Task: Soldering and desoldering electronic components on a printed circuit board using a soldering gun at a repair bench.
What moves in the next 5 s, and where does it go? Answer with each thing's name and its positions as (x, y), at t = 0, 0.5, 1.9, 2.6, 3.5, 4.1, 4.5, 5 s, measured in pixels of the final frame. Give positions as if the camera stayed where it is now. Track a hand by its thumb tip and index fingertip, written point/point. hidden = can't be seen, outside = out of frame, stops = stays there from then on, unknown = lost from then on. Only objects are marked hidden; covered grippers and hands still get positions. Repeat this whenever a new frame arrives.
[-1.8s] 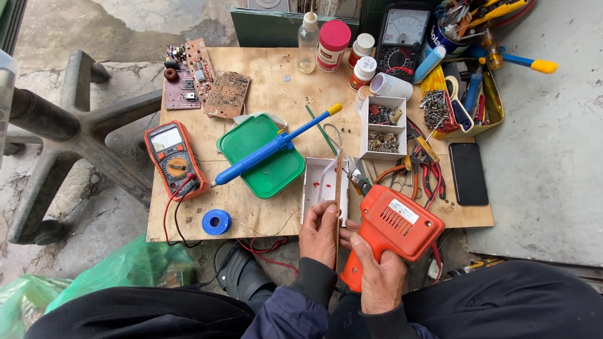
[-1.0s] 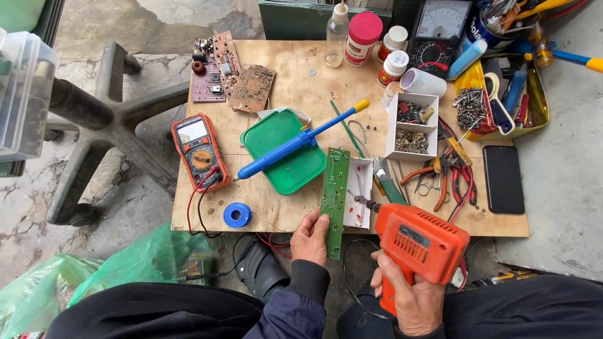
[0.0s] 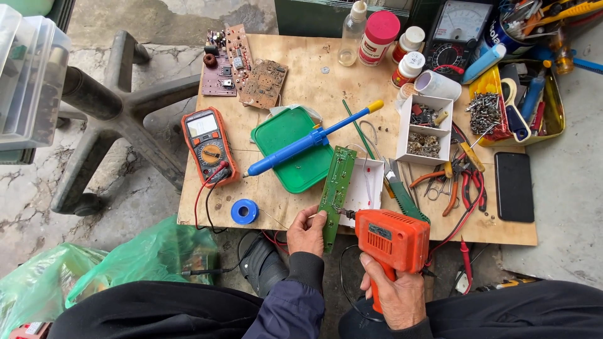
orange soldering gun: (391, 242) (395, 242) (410, 245) (405, 248) (385, 252) (396, 248) stops
left hand: (323, 213)/(321, 209) (327, 214)/(324, 207) (341, 213)/(342, 209) (343, 214)/(341, 211) (331, 213)/(333, 214) (323, 210)/(325, 209) stops
right hand: (365, 258)/(365, 249) (369, 258)/(368, 252) (383, 258)/(375, 269) (376, 262)/(373, 272) (359, 272)/(365, 284) (368, 262)/(368, 255) stops

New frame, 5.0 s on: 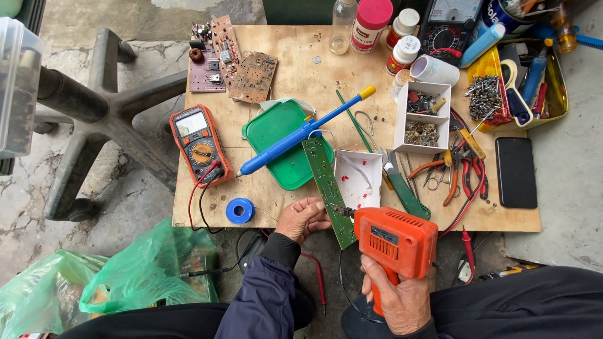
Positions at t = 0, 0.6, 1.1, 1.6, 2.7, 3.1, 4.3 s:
orange soldering gun: (394, 243) (390, 246) (383, 248) (397, 245) (411, 236) (404, 236) (403, 236)
left hand: (323, 206)/(324, 205) (323, 205)/(326, 204) (328, 208)/(324, 216) (326, 212)/(327, 206) (329, 211)/(332, 208) (324, 203)/(326, 200) (333, 225)/(333, 220)
right hand: (366, 260)/(366, 249) (362, 263)/(363, 278) (364, 277)/(360, 263) (370, 263)/(370, 267) (384, 250)/(371, 260) (379, 252)/(369, 264) (378, 252)/(369, 265)

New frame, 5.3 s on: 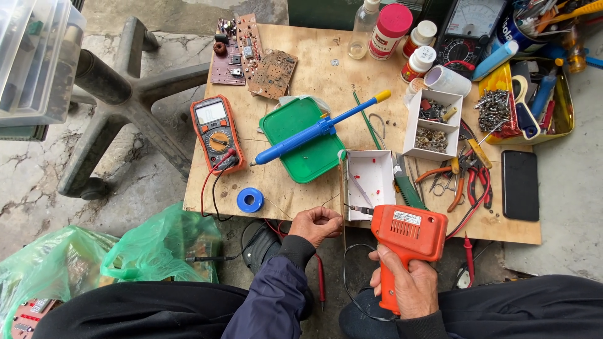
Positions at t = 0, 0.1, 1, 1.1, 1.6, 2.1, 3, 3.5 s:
orange soldering gun: (407, 234) (407, 234) (440, 236) (428, 235) (420, 240) stops
long green circuit board: (342, 200) (342, 199) (350, 191) stops
left hand: (341, 219)/(339, 221) (341, 219)/(339, 222) (345, 201)/(347, 202) stops
right hand: (383, 248)/(372, 256) (382, 249)/(372, 254) (406, 248)/(397, 249) (400, 250)/(391, 249) (391, 257)/(387, 256) (387, 253)/(382, 261) stops

